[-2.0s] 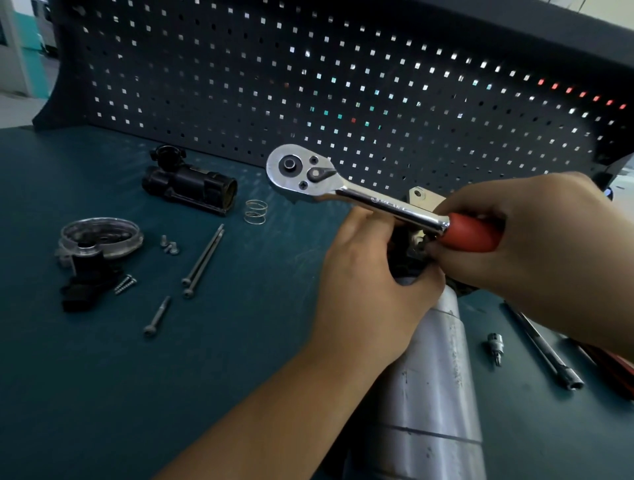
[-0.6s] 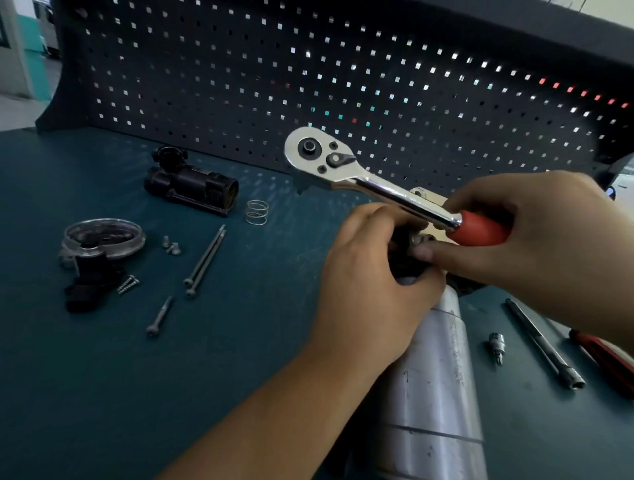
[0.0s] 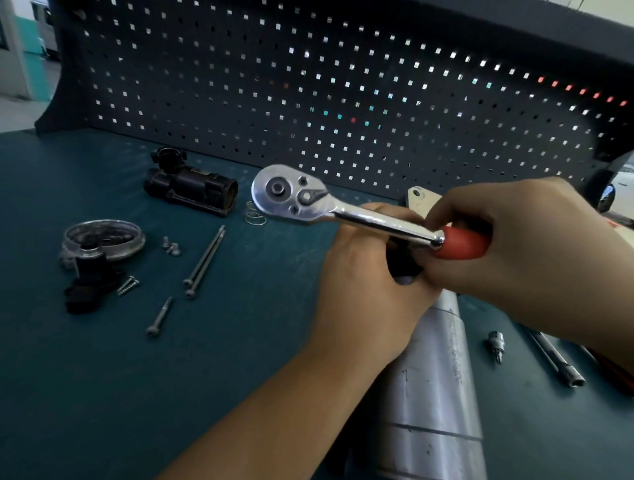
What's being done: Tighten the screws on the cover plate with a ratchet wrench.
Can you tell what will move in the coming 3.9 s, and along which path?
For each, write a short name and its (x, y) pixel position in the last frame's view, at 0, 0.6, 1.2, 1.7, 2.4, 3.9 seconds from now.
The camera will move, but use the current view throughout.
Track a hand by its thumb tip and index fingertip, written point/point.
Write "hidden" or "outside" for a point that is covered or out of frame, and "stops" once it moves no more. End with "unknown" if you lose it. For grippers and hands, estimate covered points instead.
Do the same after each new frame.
ratchet wrench with red handle: (426, 236) (426, 229) (422, 228) (436, 217) (482, 192) (410, 218)
left hand: (444, 260)/(440, 223) (441, 260)/(433, 209) (443, 258)/(432, 212) (442, 252)/(433, 219) (455, 254)/(430, 228) (430, 259)/(438, 235)
right hand: (420, 263)/(422, 259) (427, 258)/(429, 249) (429, 258)/(425, 253) (407, 252)/(439, 250) (425, 216)/(484, 229) (402, 215)/(423, 214)

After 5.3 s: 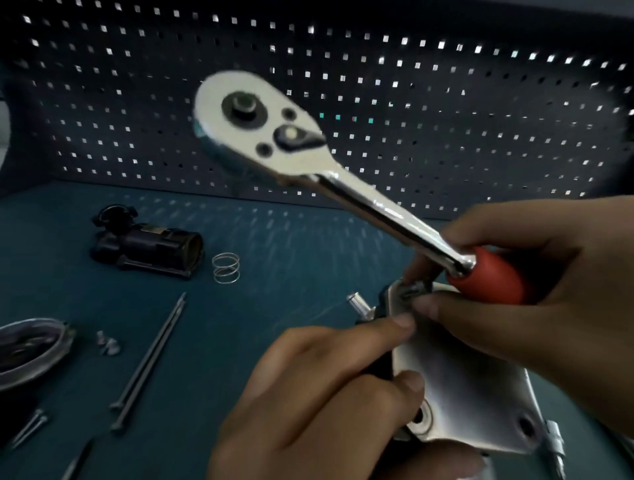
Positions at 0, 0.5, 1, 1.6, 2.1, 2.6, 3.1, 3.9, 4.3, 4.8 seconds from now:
ratchet wrench with red handle: hidden hidden (400, 260) (406, 256) outside outside outside outside outside outside
short socket-head screw: hidden hidden hidden hidden (410, 294) (410, 294) (410, 294) (410, 294) (410, 294) (426, 303)

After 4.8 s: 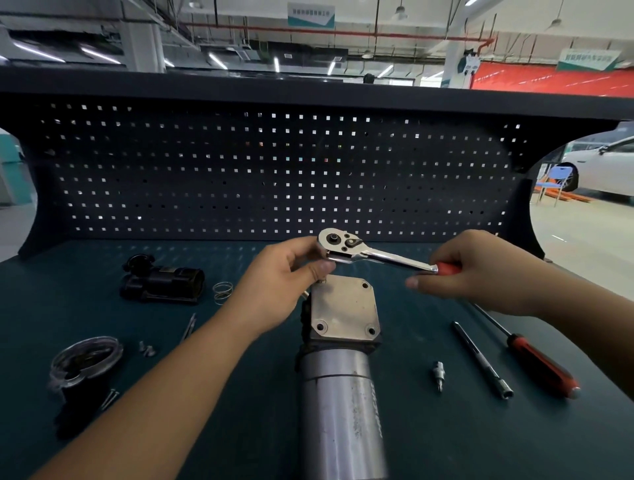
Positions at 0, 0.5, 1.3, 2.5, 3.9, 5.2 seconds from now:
ratchet wrench with red handle: (426, 267) (397, 323) (406, 233) (425, 268) (398, 287) (394, 306)
left hand: (328, 262)/(338, 259) (334, 263)/(345, 259) (328, 255)/(347, 250) (326, 255)/(342, 261) (331, 255)/(342, 251) (325, 256)/(347, 258)
right hand: (401, 286)/(466, 282) (390, 364)/(415, 380) (397, 244)/(409, 247) (420, 282)/(441, 290) (383, 282)/(343, 235) (366, 295)/(381, 302)

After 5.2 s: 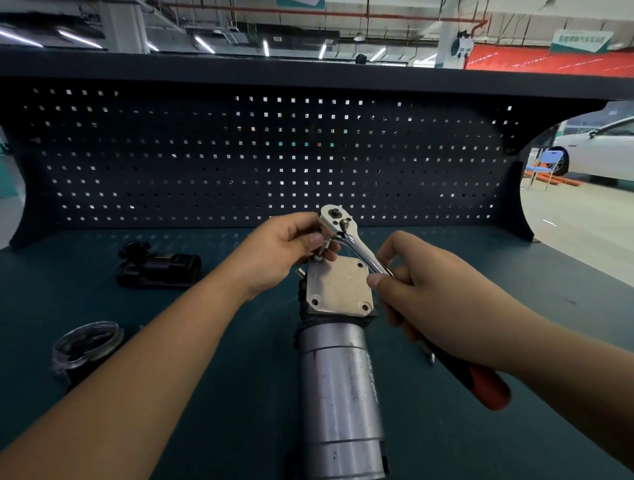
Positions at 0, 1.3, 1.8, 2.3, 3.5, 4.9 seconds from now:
ratchet wrench with red handle: (388, 278) (375, 203) (387, 216) (399, 254) (364, 304) (373, 298)
left hand: (320, 235)/(343, 235) (321, 233)/(337, 234) (322, 241)/(339, 242) (319, 236)/(339, 239) (334, 250)/(343, 241) (323, 240)/(340, 237)
right hand: (362, 269)/(376, 275) (368, 208)/(362, 215) (382, 217)/(384, 226) (390, 255)/(407, 266) (339, 288)/(369, 316) (340, 275)/(366, 304)

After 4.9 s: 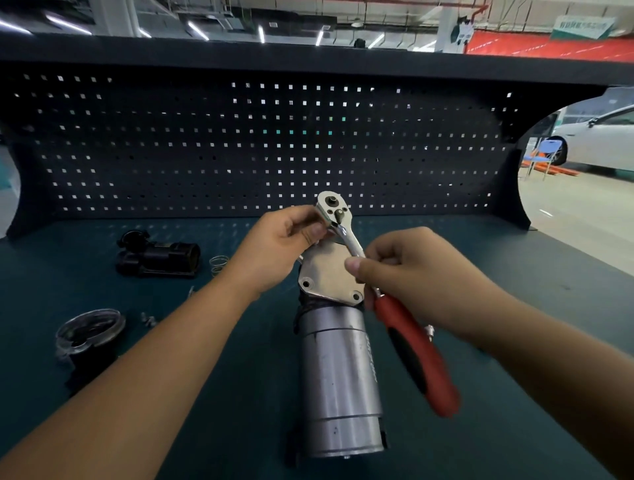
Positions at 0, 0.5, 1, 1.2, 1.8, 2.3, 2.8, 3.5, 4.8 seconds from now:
ratchet wrench with red handle: (371, 280) (401, 238) (397, 211) (400, 235) (378, 274) (387, 203) (393, 256) (379, 264) hidden
left hand: (322, 225)/(339, 222) (327, 227)/(330, 221) (321, 223)/(332, 221) (319, 222)/(339, 220) (327, 222)/(339, 215) (315, 219)/(332, 220) (326, 245)/(326, 219) (324, 240)/(330, 232) unknown
right hand: (339, 257)/(365, 286) (371, 231)/(388, 250) (378, 211)/(387, 221) (377, 230)/(398, 245) (341, 249)/(368, 280) (373, 203)/(377, 213) (366, 239)/(394, 265) (344, 252)/(362, 255) unknown

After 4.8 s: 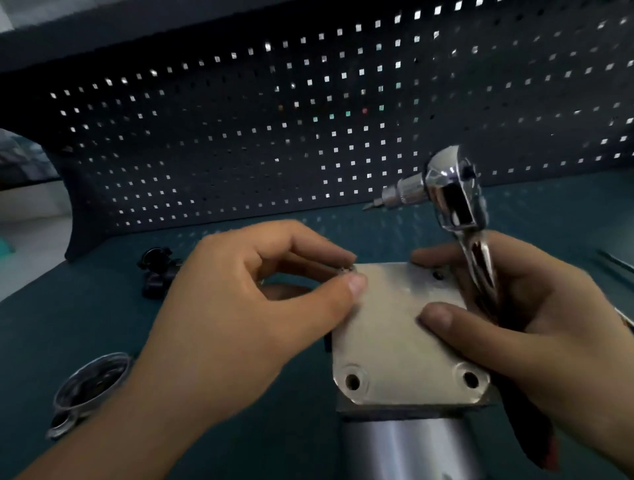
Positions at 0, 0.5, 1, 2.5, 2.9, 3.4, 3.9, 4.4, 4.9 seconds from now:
ratchet wrench with red handle: hidden hidden hidden outside outside outside (598, 477) (571, 174) outside

